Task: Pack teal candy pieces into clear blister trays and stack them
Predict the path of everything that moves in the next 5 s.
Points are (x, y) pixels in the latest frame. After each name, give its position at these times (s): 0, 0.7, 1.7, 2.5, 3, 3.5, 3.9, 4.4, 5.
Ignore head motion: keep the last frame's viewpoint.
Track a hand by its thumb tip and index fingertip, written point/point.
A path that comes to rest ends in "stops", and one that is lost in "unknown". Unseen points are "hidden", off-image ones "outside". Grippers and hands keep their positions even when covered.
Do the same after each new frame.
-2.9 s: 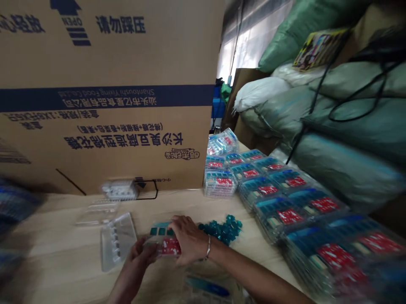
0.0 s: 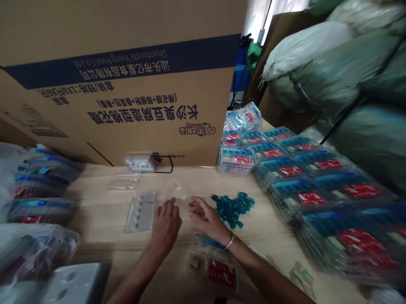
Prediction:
clear blister tray: (178, 198) (187, 190) (187, 190) (187, 190) (186, 196) stops
teal square candy piece: hidden hidden (209, 207) (194, 190) (190, 192) (197, 191) stops
teal square candy piece: hidden hidden (204, 211) (183, 198) (187, 195) (191, 192) stops
teal square candy piece: hidden hidden hidden hidden hidden (207, 214) (201, 215) (185, 199) (185, 194)
left hand: (172, 214)/(176, 210) (210, 198)/(215, 200) (206, 216)/(202, 220) (183, 200)/(182, 198) (181, 205)/(185, 206) (207, 220)/(210, 222) (205, 225)/(201, 223) (186, 206)/(186, 208) (185, 199)/(188, 198)
right hand: (194, 214)/(191, 203) (234, 197)/(229, 198) (207, 217)/(205, 211) (196, 198)/(190, 191) (192, 198)/(188, 197) (216, 216)/(215, 218) (206, 221)/(206, 220) (189, 205)/(190, 205) (191, 197)/(187, 196)

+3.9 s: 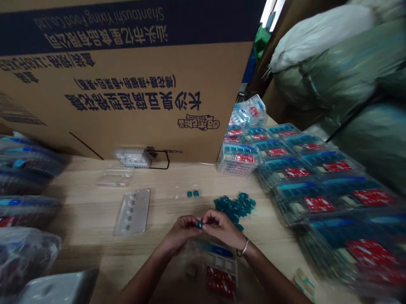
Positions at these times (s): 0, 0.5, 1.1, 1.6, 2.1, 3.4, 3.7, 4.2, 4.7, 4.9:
clear blister tray: (187, 196) (187, 196) (187, 196) (187, 196) (180, 199) (184, 199) (187, 201) (190, 202) (187, 205) (187, 205)
teal square candy piece: (196, 193) (196, 193) (196, 193) (196, 193) (196, 193) (196, 193) (196, 193) (199, 197) (206, 202) (206, 202)
teal square candy piece: (190, 194) (190, 194) (190, 194) (190, 194) (190, 194) (190, 194) (190, 194) (193, 199) (200, 204) (200, 204)
teal square candy piece: (200, 224) (180, 204) (181, 196) (180, 196) (178, 194) (182, 198) (185, 201) stops
teal square candy piece: hidden hidden hidden hidden hidden hidden hidden hidden (201, 231) (196, 238)
left hand: (202, 232)/(198, 229) (181, 208)/(181, 211) (180, 199)/(184, 198) (176, 201)/(181, 199) (177, 196)/(179, 196) (180, 200)/(181, 202) (184, 202)/(186, 204) (189, 203)/(191, 201) (199, 227)/(202, 227) (196, 237)/(196, 233)
right hand: (203, 226)/(204, 226) (185, 207)/(186, 208) (187, 197)/(182, 196) (186, 197)/(183, 197) (182, 197)/(181, 198) (187, 196)/(184, 196) (220, 200)/(217, 202) (215, 226)/(213, 225) (204, 229)/(204, 232) (200, 232)/(199, 235)

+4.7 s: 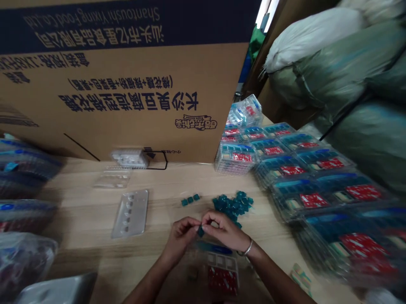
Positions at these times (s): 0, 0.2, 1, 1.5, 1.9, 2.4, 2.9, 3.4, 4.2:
clear blister tray: (187, 203) (187, 203) (179, 210) (188, 204) (195, 208) (192, 209) (192, 209) (192, 209) (185, 216)
teal square candy piece: (200, 231) (196, 238) (176, 208) (182, 207) (186, 207) (186, 207) (186, 207) (186, 207) hidden
teal square candy piece: hidden hidden hidden hidden (219, 200) (197, 226) (198, 235) (195, 235) (179, 210)
left hand: (198, 227)/(201, 227) (196, 236)/(196, 233) (172, 217)/(175, 219) (181, 209)/(183, 205) (187, 212)/(190, 206) (196, 229)/(192, 229) (196, 237)/(196, 235) (192, 234)/(194, 234) (179, 230)/(182, 230)
right hand: (203, 228)/(204, 231) (199, 232)/(199, 235) (179, 213)/(176, 212) (218, 196)/(214, 198) (216, 204)/(213, 203) (201, 226)/(206, 226) (206, 235)/(202, 233) (203, 239)/(194, 233) (179, 216)/(176, 210)

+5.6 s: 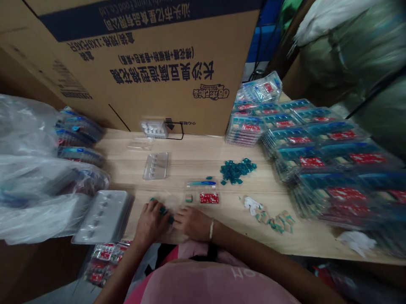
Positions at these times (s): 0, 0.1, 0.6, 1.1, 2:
clear blister tray: (165, 212) (163, 216) (165, 221) (166, 231) (198, 189)
teal square candy piece: hidden hidden (177, 228) (180, 229) (209, 186)
teal square candy piece: hidden hidden (171, 224) (173, 230) (203, 186)
teal square candy piece: hidden hidden (164, 221) (166, 232) (197, 186)
teal square candy piece: hidden hidden (154, 214) (158, 234) (191, 186)
left hand: (167, 212)/(165, 208) (165, 213)/(162, 210) (165, 234)/(161, 215) (150, 242)/(156, 234) (185, 185)/(184, 176)
right hand: (179, 227)/(180, 227) (173, 230)/(174, 229) (214, 193)/(211, 194) (243, 195)/(241, 198) (212, 188)/(213, 178)

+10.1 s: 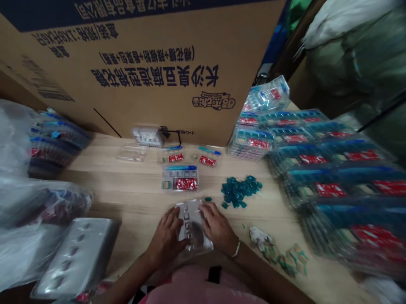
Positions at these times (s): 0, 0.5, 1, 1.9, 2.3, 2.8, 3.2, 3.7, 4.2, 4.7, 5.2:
stack of empty clear blister trays: (193, 225) (180, 246) (200, 247) (202, 256) (208, 256) (207, 256) (206, 255) (209, 261) stops
clear blister tray: hidden hidden hidden hidden hidden hidden hidden (208, 248) (194, 214) (204, 222) (201, 218)
teal square candy piece: hidden hidden hidden hidden hidden hidden hidden hidden (228, 209) (231, 214) (209, 212)
left hand: (186, 242)/(185, 228) (172, 237)/(181, 228) (208, 250)/(199, 227) (183, 248)/(193, 235) (188, 251)/(195, 242) (188, 245)/(200, 235) (187, 247)/(197, 241) (199, 250)/(201, 236) (183, 207)/(181, 205) (200, 239)/(205, 236) (193, 229)/(197, 229)
right hand: (205, 221)/(198, 209) (195, 242)/(195, 245) (218, 251)/(214, 241) (201, 273)/(203, 235) (246, 193)/(239, 186) (218, 226)/(216, 228) (217, 250)/(210, 237) (215, 240)/(216, 241) (229, 213)/(227, 217) (232, 217)/(228, 214) (211, 216)/(210, 216)

